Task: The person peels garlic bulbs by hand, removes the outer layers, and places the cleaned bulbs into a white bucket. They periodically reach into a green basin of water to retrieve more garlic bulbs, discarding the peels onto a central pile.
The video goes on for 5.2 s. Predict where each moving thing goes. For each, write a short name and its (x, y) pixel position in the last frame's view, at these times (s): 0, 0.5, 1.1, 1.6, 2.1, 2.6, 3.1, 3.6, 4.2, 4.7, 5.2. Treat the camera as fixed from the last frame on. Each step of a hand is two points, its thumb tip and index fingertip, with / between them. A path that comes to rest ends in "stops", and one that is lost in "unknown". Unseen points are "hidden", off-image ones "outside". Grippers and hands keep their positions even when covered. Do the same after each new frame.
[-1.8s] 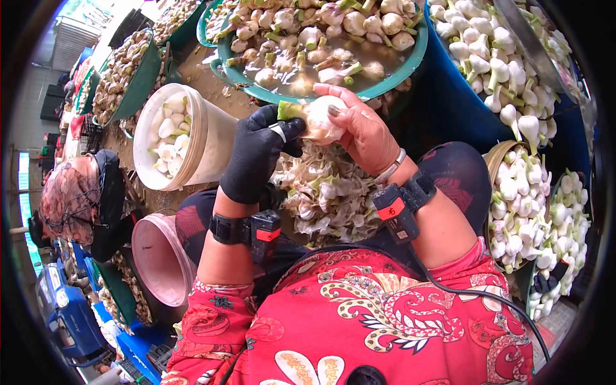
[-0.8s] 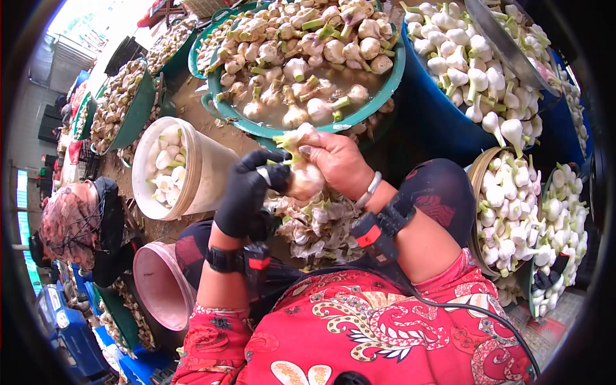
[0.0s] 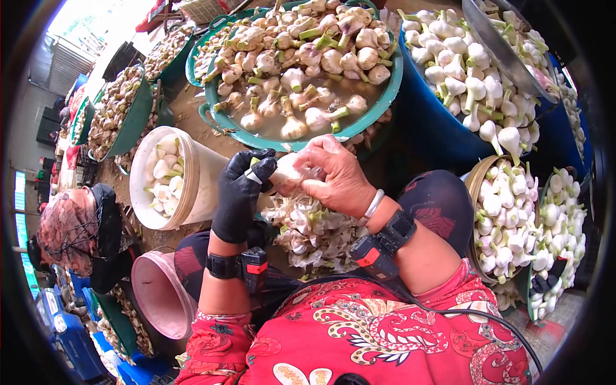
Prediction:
garlic bulb with green stem: (288, 173) (263, 139) (316, 115) (318, 114) (159, 166) hidden hidden hidden hidden hidden hidden
garlic bulb with green stem: hidden hidden hidden hidden hidden hidden (329, 117) (315, 151) (311, 197) (322, 190) (292, 160)
left hand: (269, 162)/(269, 155) (229, 169)/(234, 160) (317, 127)/(316, 98) (319, 118)/(321, 104) (159, 160)/(155, 151) (287, 107)/(291, 102) (293, 133)/(309, 117) (290, 150)/(297, 136) (303, 169)/(307, 165) (308, 185)/(309, 186) (265, 156)/(276, 140)
right hand: (305, 182)/(296, 163) (353, 133)/(349, 132) (404, 94)/(405, 89) (363, 116)/(365, 105) (328, 183)/(324, 180) (337, 152)/(336, 150) (316, 118)/(320, 96) (304, 173)/(321, 132) (315, 180)/(326, 205) (323, 168)/(317, 162) (317, 188)/(327, 186)

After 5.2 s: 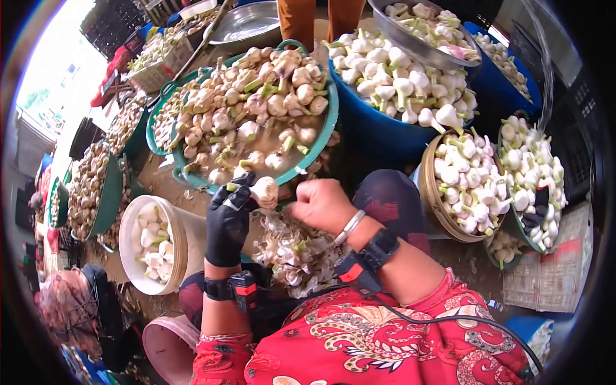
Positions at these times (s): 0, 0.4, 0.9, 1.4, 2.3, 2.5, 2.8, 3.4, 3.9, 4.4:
garlic bulb with green stem: (265, 193) (275, 201) (240, 185) (273, 201) (254, 189) (261, 189) (277, 200) (273, 203) stops
left hand: (243, 194)/(249, 180) (263, 199)/(263, 182) (231, 199)/(234, 182) (252, 201)/(258, 189) (253, 205)/(252, 183) (261, 208)/(261, 186) (256, 205)/(259, 191) (255, 209)/(258, 196) (245, 208)/(254, 193) (251, 209)/(260, 197)
right hand: (291, 210)/(299, 207) (289, 203)/(285, 196) (306, 208)/(309, 206) (285, 199)/(277, 179) (298, 219)/(299, 215) (307, 219)/(300, 217) (295, 201)/(292, 190) (297, 212)/(302, 208) (285, 201)/(277, 192) (285, 195)/(288, 191)

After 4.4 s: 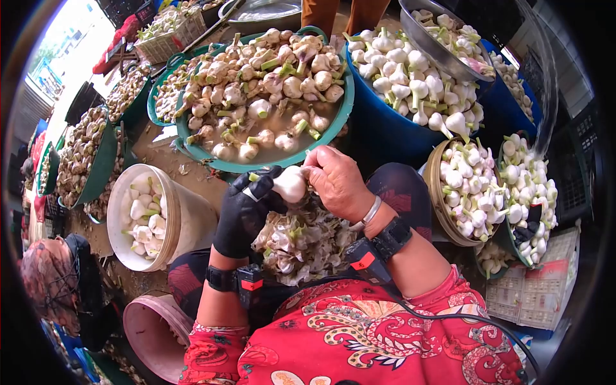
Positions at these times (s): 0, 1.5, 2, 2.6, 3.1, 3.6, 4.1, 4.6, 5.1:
small garlic bulb with stem: hidden (279, 178) (279, 182) (276, 183) (280, 209) (284, 201) (287, 219) (296, 193) (276, 190)
left hand: (268, 184)/(276, 172) (268, 192)/(270, 185) (264, 198)/(269, 183) (269, 212)/(277, 205) (249, 224)/(256, 223) (257, 218)/(267, 215) (270, 214)/(267, 212) (291, 220)/(296, 206) (263, 214)/(267, 211)
right hand: (306, 172)/(309, 169) (273, 196)/(273, 155) (274, 201)/(280, 166) (276, 184)/(271, 166) (277, 188)/(269, 190) (274, 202)/(270, 182) (289, 207)/(295, 227) (281, 201)/(289, 177) (314, 164)/(311, 154)

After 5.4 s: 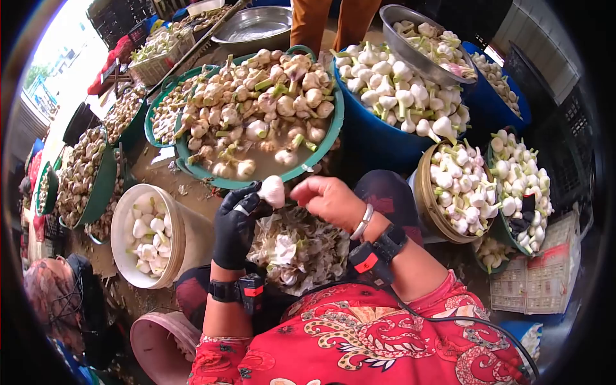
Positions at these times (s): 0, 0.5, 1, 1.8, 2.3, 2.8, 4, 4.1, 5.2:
garlic bulb with thick green stem: (286, 158) (286, 158) (299, 137) (294, 181) (297, 187) (296, 194) (247, 177) (256, 183) (282, 199)
left hand: (253, 199)/(259, 188) (140, 201)/(139, 189) (296, 152)/(291, 139) (270, 188)/(274, 181) (270, 187)/(276, 182) (275, 194)/(281, 188) (243, 189)/(239, 171) (247, 189)/(244, 174) (273, 199)/(268, 181)
right hand: (302, 204)/(293, 194) (299, 198)/(297, 197) (304, 195)/(301, 194) (295, 189)/(298, 164) (301, 189)/(300, 170) (305, 184)/(294, 177) (296, 237)/(289, 234) (298, 221)/(288, 211) (301, 202)/(306, 198)

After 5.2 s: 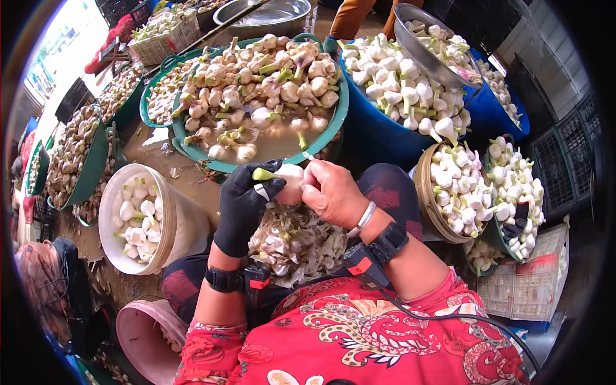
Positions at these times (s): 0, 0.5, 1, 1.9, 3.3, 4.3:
garlic bulb with long stem: (246, 152) (246, 152) (246, 152) (246, 152) (292, 170) (290, 184)
left hand: (278, 184)/(273, 165) (258, 177)/(260, 157) (274, 183)/(272, 168) (281, 194)/(282, 177) (267, 186)/(268, 169) (266, 175)/(271, 170)
right hand: (307, 189)/(312, 185) (305, 172)/(305, 157) (308, 191)/(312, 186) (304, 166)/(304, 162) (291, 184)/(284, 152) (293, 174)/(285, 180)

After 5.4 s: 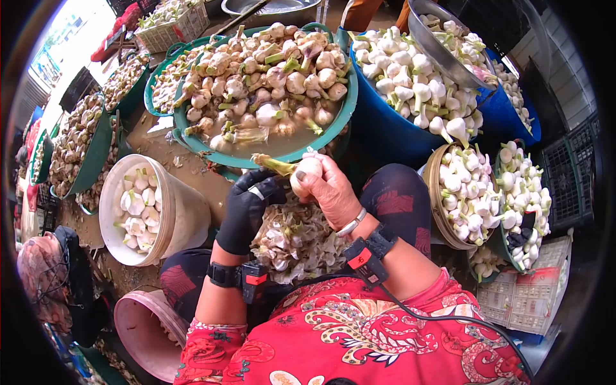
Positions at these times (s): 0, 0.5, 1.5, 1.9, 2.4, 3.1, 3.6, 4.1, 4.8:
garlic bulb with long stem: (305, 177) (302, 189) (277, 207) (235, 169) (276, 193) (280, 202) (278, 216) (282, 198) (145, 184)
left hand: (271, 187)/(276, 176) (276, 194)/(282, 179) (264, 189)/(269, 179) (219, 180)/(220, 160) (259, 175)/(265, 168) (259, 177)/(266, 176) (262, 185)/(265, 182) (247, 191)/(255, 188) (204, 163)/(203, 146)
right hand: (301, 174)/(302, 162) (302, 184)/(300, 170) (293, 188)/(290, 187) (322, 184)/(323, 182) (293, 200)/(290, 188) (296, 197)/(289, 185) (295, 208)/(300, 204) (292, 185)/(290, 174) (307, 203)/(301, 205)

